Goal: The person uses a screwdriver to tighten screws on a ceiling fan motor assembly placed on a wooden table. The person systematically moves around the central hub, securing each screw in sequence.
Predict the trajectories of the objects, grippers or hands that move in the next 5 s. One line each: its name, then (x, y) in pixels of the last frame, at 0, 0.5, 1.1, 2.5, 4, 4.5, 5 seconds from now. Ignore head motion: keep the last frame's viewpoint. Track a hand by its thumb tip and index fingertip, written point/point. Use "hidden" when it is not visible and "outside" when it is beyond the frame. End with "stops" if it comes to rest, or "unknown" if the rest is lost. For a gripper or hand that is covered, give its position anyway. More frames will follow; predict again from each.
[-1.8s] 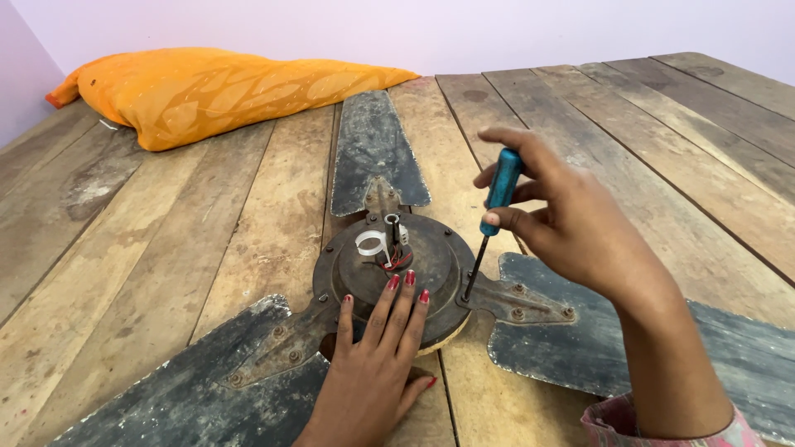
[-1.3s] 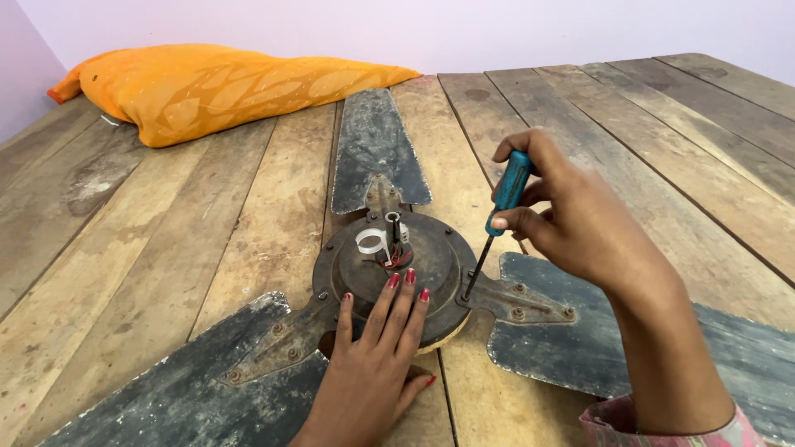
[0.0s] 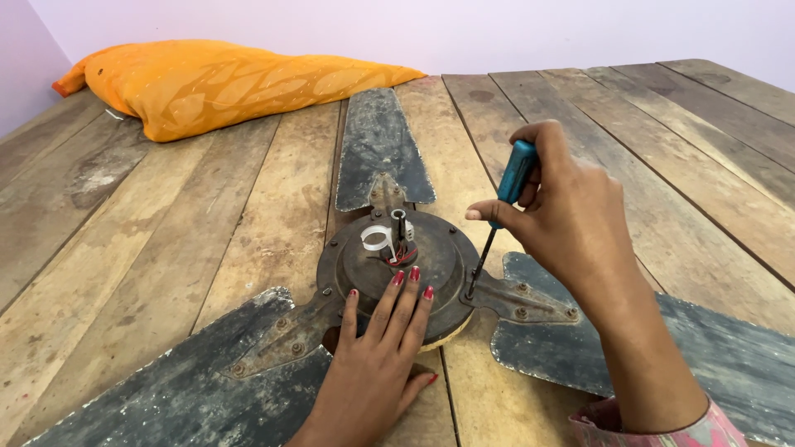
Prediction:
right hand: (471, 208)/(521, 150) (494, 184)/(517, 139) (493, 194)/(507, 150) (507, 175)/(512, 139) (527, 171)/(512, 142) (519, 172)/(508, 147) (515, 167)/(520, 144)

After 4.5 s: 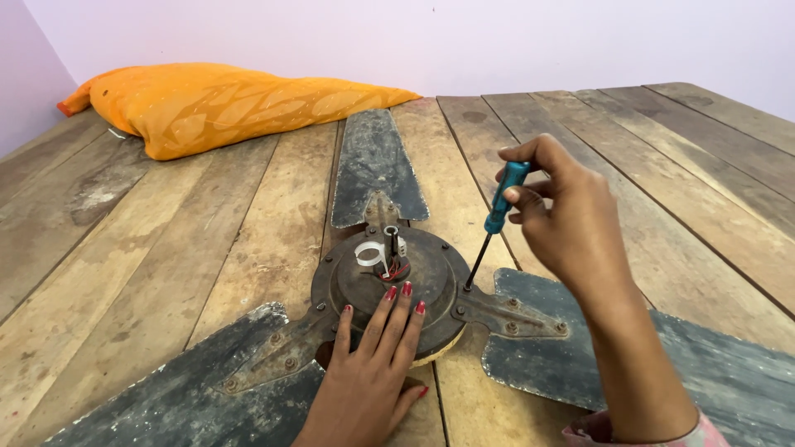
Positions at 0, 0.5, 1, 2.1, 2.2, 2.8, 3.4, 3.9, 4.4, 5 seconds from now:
teal-handled screwdriver: (496, 222) (495, 219) (500, 216) (491, 210) (491, 212) (483, 213) stops
right hand: (509, 189)/(498, 165) (505, 185)/(509, 163) (503, 182)/(523, 162) (482, 172)/(511, 148) (496, 173)/(509, 152) (484, 192)/(478, 152) (480, 198)/(483, 151) stops

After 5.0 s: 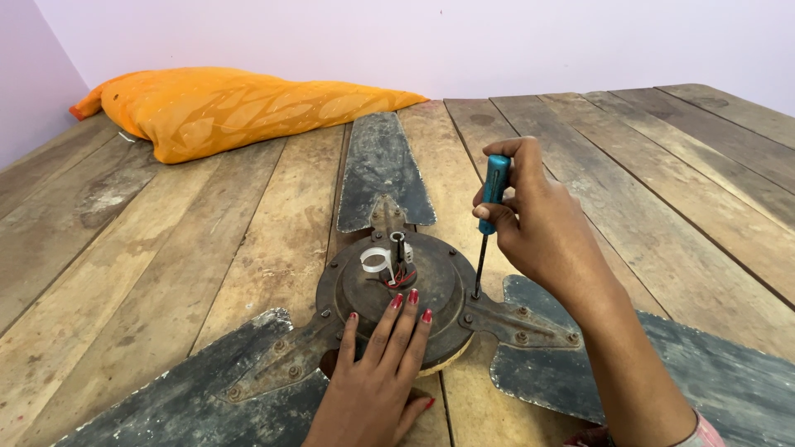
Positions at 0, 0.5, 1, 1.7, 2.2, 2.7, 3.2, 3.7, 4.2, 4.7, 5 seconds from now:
right hand: (480, 208)/(494, 159) (479, 208)/(496, 161) (483, 208)/(503, 162) (481, 208)/(503, 163) (485, 207)/(507, 164) (479, 220)/(497, 157) (487, 215)/(501, 159) (491, 214)/(510, 164) (473, 203)/(481, 142) (492, 199)/(488, 169) (477, 210)/(464, 165)

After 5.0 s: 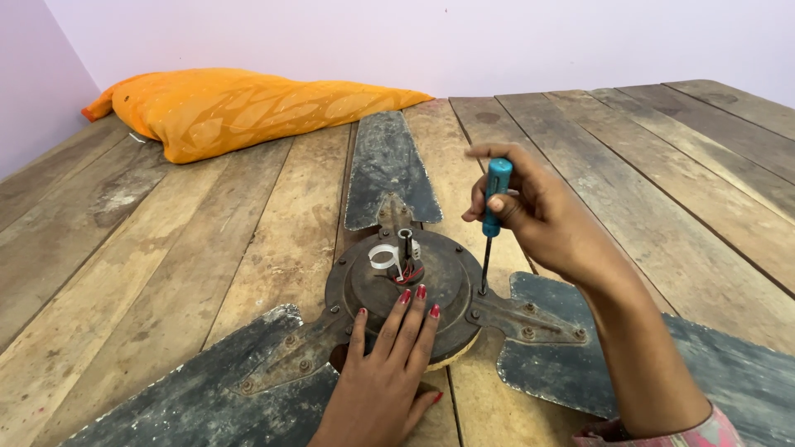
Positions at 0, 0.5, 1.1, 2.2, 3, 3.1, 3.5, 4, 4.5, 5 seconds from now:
teal-handled screwdriver: (491, 225) (495, 219) (502, 219) (505, 221) (476, 223) (490, 217) (506, 211) (500, 232) stops
right hand: (487, 205)/(473, 161) (482, 193)/(496, 166) (471, 204)/(505, 150) (497, 220)/(508, 168) (458, 231)/(484, 207) (470, 223)/(495, 199) (499, 215)/(515, 139) (495, 225)/(502, 152) (486, 227)/(490, 152) (487, 225)/(495, 153)

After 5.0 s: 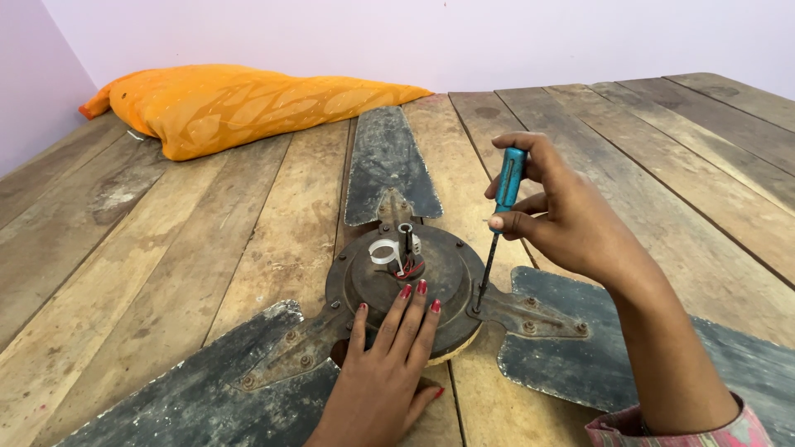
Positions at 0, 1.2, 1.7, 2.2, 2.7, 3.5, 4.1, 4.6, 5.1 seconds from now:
teal-handled screwdriver: (499, 222) (488, 225) (488, 224) (482, 221) (487, 228) (488, 229) (488, 232) (500, 222) (500, 225)
right hand: (491, 219)/(499, 146) (483, 227)/(483, 149) (469, 226)/(492, 158) (466, 227)/(476, 150) (494, 197)/(480, 153) (502, 196)/(483, 148) (494, 206)/(475, 161) (500, 198)/(511, 155) (494, 191)/(527, 160)

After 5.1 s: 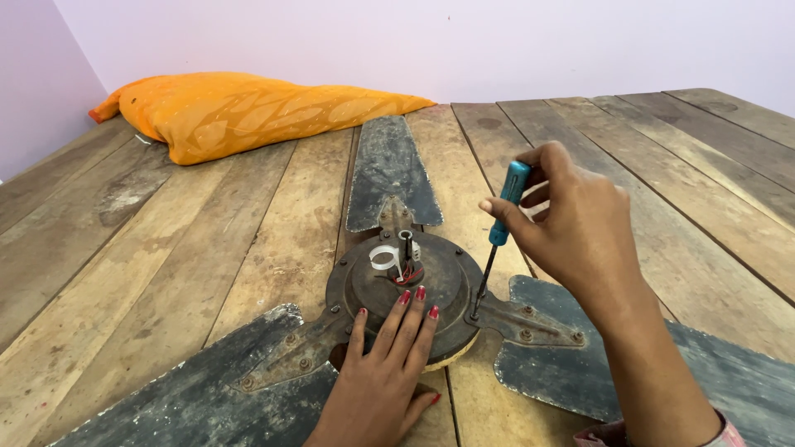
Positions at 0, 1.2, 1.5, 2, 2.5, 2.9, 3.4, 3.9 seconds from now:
right hand: (493, 201)/(525, 172) (481, 225)/(485, 163) (482, 223)/(495, 163) stops

